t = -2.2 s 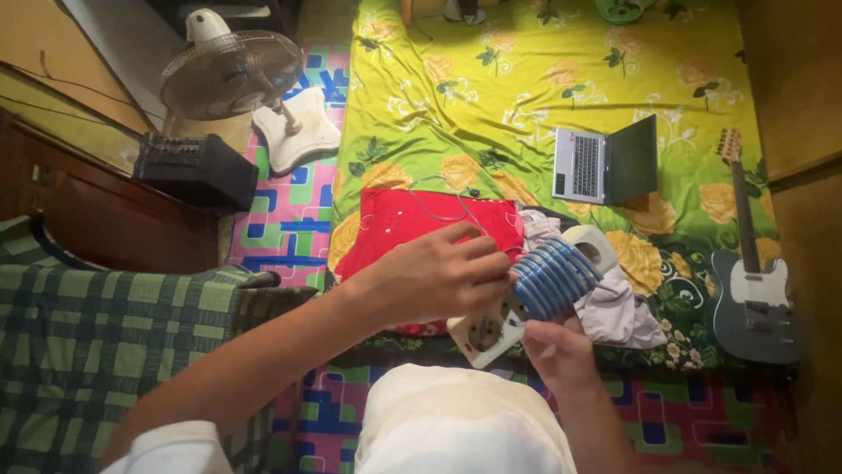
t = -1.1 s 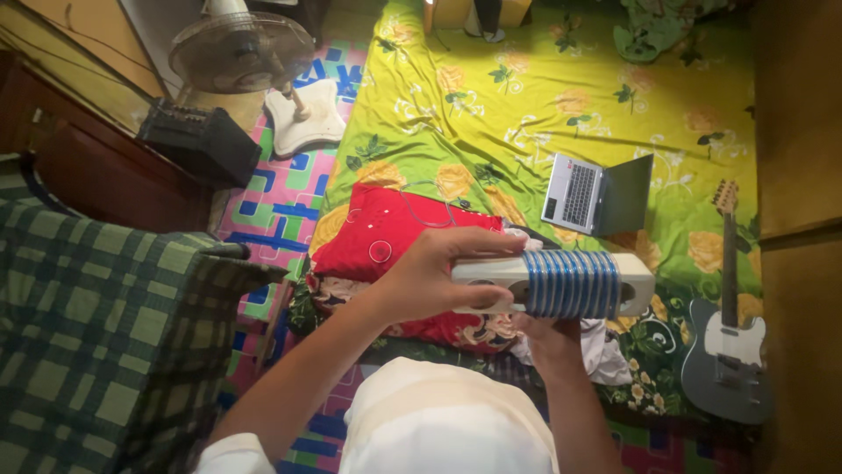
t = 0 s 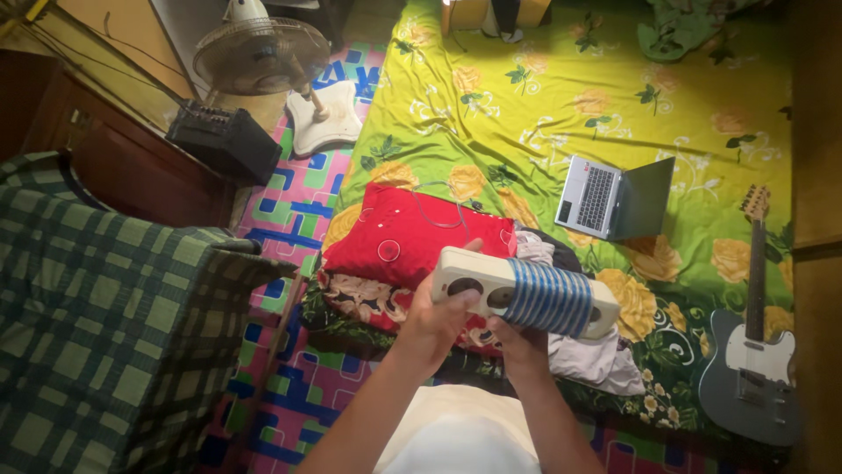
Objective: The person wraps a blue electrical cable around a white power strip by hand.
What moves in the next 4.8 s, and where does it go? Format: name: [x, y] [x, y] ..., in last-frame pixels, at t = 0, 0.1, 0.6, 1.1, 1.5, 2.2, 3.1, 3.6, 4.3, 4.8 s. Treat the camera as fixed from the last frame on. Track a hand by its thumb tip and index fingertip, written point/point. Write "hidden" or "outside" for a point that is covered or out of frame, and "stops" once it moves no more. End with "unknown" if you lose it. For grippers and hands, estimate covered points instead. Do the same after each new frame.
white power strip: [526, 292] [526, 295] [519, 291] [512, 260] [522, 240] [518, 236] [476, 200] [435, 167] [489, 297] [516, 335]
blue electrical cable: [547, 296] [548, 299] [540, 293] [532, 260] [551, 240] [548, 236] [500, 194] [455, 157] [508, 302] [534, 341]
left hand: [472, 296]/[477, 247] [475, 294]/[472, 238] [463, 291]/[478, 266] [446, 264]/[454, 242] [450, 253]/[468, 225] [457, 244]/[471, 213] [433, 221]/[436, 193] [410, 192]/[404, 161] [455, 290]/[466, 277] [458, 313]/[483, 299]
right hand: [491, 320]/[505, 286] [490, 323]/[502, 286] [488, 318]/[501, 283] [469, 300]/[473, 282] [449, 282]/[445, 276] [462, 268]/[467, 247] [450, 309]/[441, 308] [455, 349]/[454, 318] [552, 282]/[549, 276] [531, 243]/[521, 246]

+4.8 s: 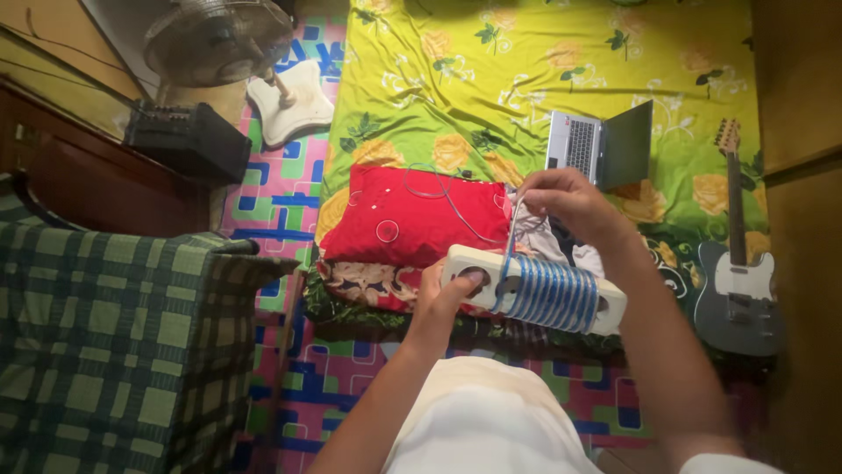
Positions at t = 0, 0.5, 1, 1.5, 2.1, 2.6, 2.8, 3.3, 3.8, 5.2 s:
white power strip: [534, 290] [525, 257] [524, 251] [521, 240] [528, 264] [518, 261] [521, 259] [557, 261] [557, 260] [577, 257]
blue electrical cable: [549, 292] [543, 257] [542, 250] [532, 236] [532, 255] [530, 250] [538, 244] [558, 256] [568, 251] [596, 256]
left hand: [474, 278]/[495, 260] [470, 253]/[484, 242] [479, 249]/[487, 247] [459, 253]/[450, 196] [479, 262]/[489, 239] [480, 261]/[475, 246] [464, 265]/[491, 242] [448, 281]/[484, 256] [484, 257]/[503, 240] [529, 260]/[526, 238]
right hand: [531, 197]/[521, 202] [502, 255]/[501, 236] [500, 260]/[486, 250] [496, 262]/[493, 248] [503, 291]/[509, 261] [507, 287]/[504, 262] [518, 288]/[511, 252] [523, 309]/[538, 261] [529, 290]/[537, 231] [543, 283]/[533, 243]

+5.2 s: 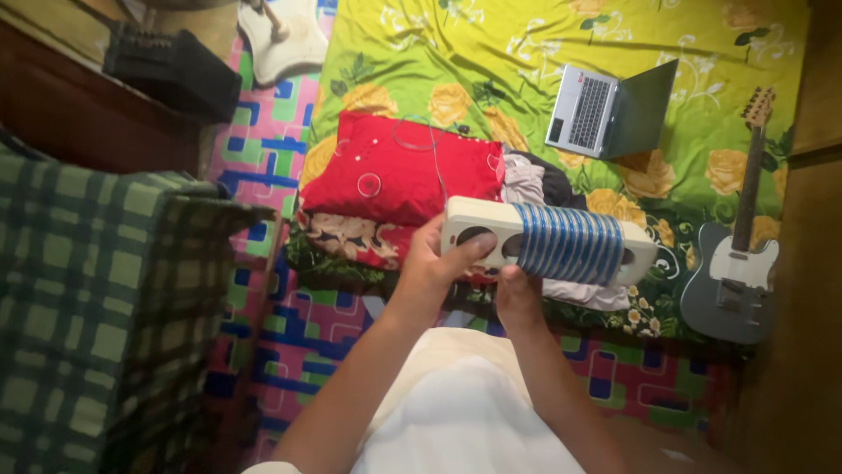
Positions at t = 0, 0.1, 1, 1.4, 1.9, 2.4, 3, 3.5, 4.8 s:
white power strip: [547, 242] [540, 231] [438, 131] [443, 111] [378, 46] [359, 40] [451, 150] [416, 113] [470, 288]
blue electrical cable: [567, 244] [562, 232] [466, 132] [488, 109] [449, 39] [387, 35] [485, 149] [443, 109] [493, 294]
left hand: [487, 243]/[491, 218] [484, 240]/[485, 216] [373, 141]/[383, 128] [374, 118]/[383, 96] [308, 71]/[320, 44] [295, 59]/[309, 36] [392, 153]/[403, 135] [370, 125]/[373, 109] [417, 258]/[435, 243]
right hand: [509, 266]/[509, 221] [511, 265]/[501, 228] [410, 241]/[411, 226] [406, 249]/[398, 247] [406, 282]/[401, 278] [395, 316]/[390, 297] [418, 217]/[428, 181] [381, 272]/[377, 268] [458, 229]/[439, 224]

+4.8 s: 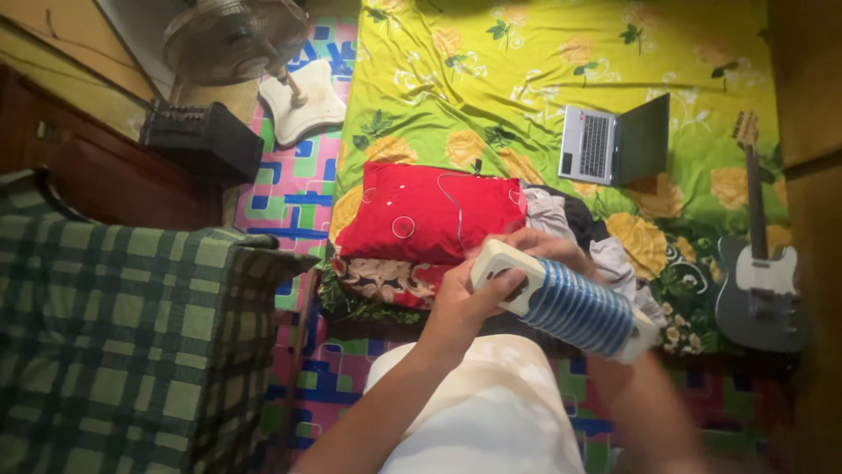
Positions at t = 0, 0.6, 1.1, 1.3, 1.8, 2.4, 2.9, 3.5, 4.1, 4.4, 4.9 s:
white power strip: [563, 300] [567, 271] [596, 295] [603, 302] [603, 298] [582, 288] [509, 265] [485, 235] [490, 117] [469, 135] [509, 260]
blue electrical cable: [576, 308] [586, 271] [607, 293] [615, 299] [612, 294] [589, 287] [522, 267] [505, 248] [502, 112] [485, 128] [530, 262]
left hand: [510, 277]/[518, 264] [518, 264]/[521, 254] [558, 311]/[562, 268] [571, 323]/[563, 284] [570, 319]/[556, 289] [532, 277]/[534, 263] [446, 255]/[462, 228] [427, 224]/[446, 208] [434, 138]/[431, 114] [435, 144]/[423, 123] [475, 245]/[481, 232]
right hand: [525, 252]/[503, 251] [552, 305]/[555, 265] [555, 319]/[576, 272] [563, 333]/[590, 278] [572, 327]/[577, 276] [543, 309]/[564, 269] [476, 287]/[493, 249] [475, 279]/[469, 267] [480, 323]/[472, 304] [558, 335]/[549, 310] [629, 217]/[639, 234]

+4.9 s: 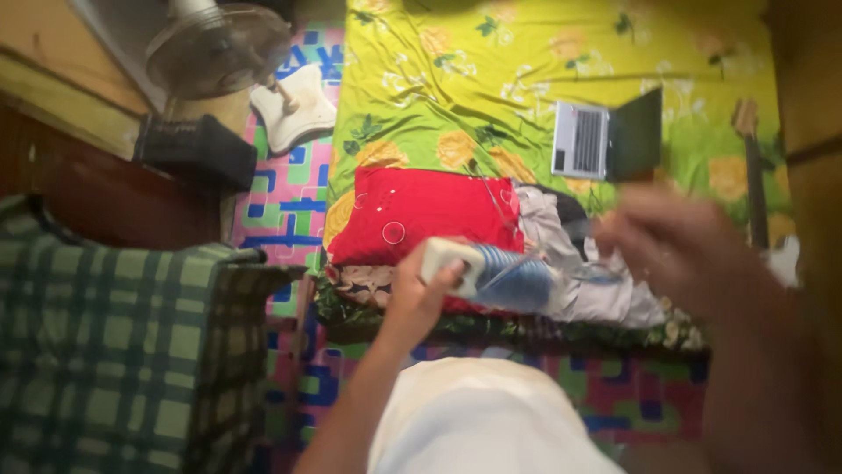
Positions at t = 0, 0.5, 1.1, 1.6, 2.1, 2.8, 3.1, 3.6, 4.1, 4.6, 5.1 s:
white power strip: [491, 276] [535, 314] [538, 286] [570, 278] [559, 291] [575, 296] [565, 300] [555, 285] [494, 207] [428, 114] [397, 75]
blue electrical cable: [510, 280] [551, 316] [553, 286] [572, 277] [560, 284] [574, 296] [567, 300] [562, 284] [508, 203] [451, 104] [424, 65]
left hand: [456, 264]/[462, 249] [475, 294]/[490, 277] [486, 280]/[491, 257] [490, 292]/[499, 252] [476, 284]/[485, 271] [500, 332]/[503, 275] [496, 312]/[500, 264] [488, 280]/[494, 276] [434, 207]/[431, 191] [344, 127]/[361, 127] [277, 98]/[307, 101]
right hand: [605, 235]/[617, 251] [497, 254]/[485, 247] [516, 331]/[520, 297] [521, 303]/[560, 265] [522, 338]/[547, 282] [520, 341]/[552, 286] [513, 329]/[534, 274] [516, 312]/[516, 281] [449, 325]/[444, 288] [469, 324]/[451, 293] [496, 346]/[496, 343]

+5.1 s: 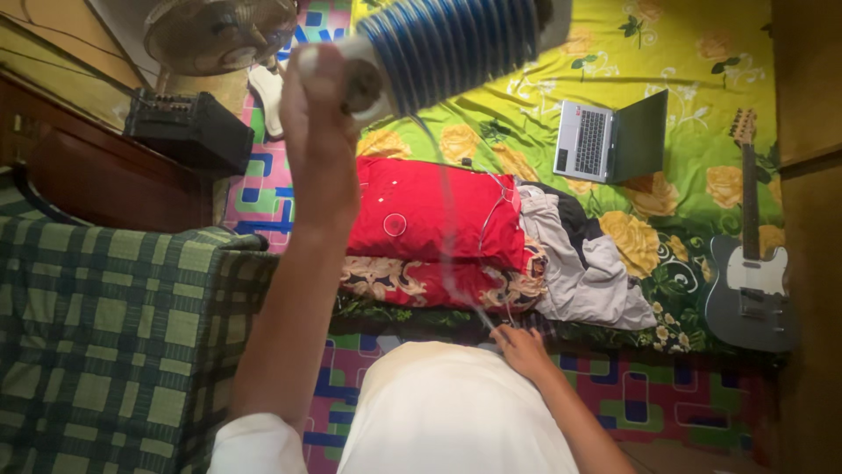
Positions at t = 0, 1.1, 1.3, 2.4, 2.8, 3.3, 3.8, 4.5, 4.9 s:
white power strip: [441, 46] [534, 226] [519, 204] [505, 278] [553, 301] [588, 301] [600, 314] [583, 323] [551, 357]
blue electrical cable: [450, 46] [543, 224] [528, 202] [512, 282] [564, 308] [598, 306] [608, 321] [590, 331] [555, 363]
left hand: [319, 59]/[343, 68] [471, 228]/[463, 205] [450, 213]/[445, 199] [468, 253]/[462, 242] [497, 277]/[489, 263] [553, 282]/[533, 270] [564, 272]/[548, 278] [551, 305]/[538, 263] [518, 318]/[526, 284]
right hand: [495, 338]/[494, 336] [478, 262]/[486, 238] [463, 272]/[473, 243] [584, 240]/[596, 242] [548, 203]/[541, 213] [613, 233]/[598, 212] [608, 271]/[594, 263] [515, 257]/[506, 242] [498, 256]/[490, 234]

